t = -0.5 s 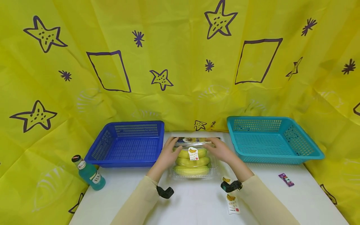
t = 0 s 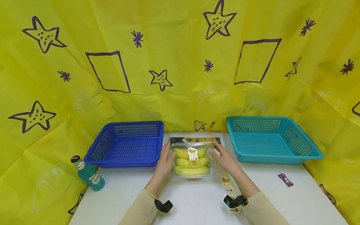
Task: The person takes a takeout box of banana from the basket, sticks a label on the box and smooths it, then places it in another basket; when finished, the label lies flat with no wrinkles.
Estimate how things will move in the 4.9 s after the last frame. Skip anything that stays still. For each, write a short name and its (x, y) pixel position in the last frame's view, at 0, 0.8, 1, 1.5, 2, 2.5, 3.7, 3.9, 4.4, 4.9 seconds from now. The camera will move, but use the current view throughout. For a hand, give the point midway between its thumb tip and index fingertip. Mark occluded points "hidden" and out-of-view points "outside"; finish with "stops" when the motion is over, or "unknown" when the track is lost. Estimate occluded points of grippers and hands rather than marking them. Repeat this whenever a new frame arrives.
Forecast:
clear plastic box of bananas: (192, 162) (192, 162) (192, 162) (192, 161) (192, 161) (196, 155) (224, 136) (229, 135) (239, 133) (251, 132)
right hand: (214, 145) (216, 149) (216, 150) (215, 151) (215, 150) (221, 143) (252, 127) (257, 125) (269, 123) (280, 123)

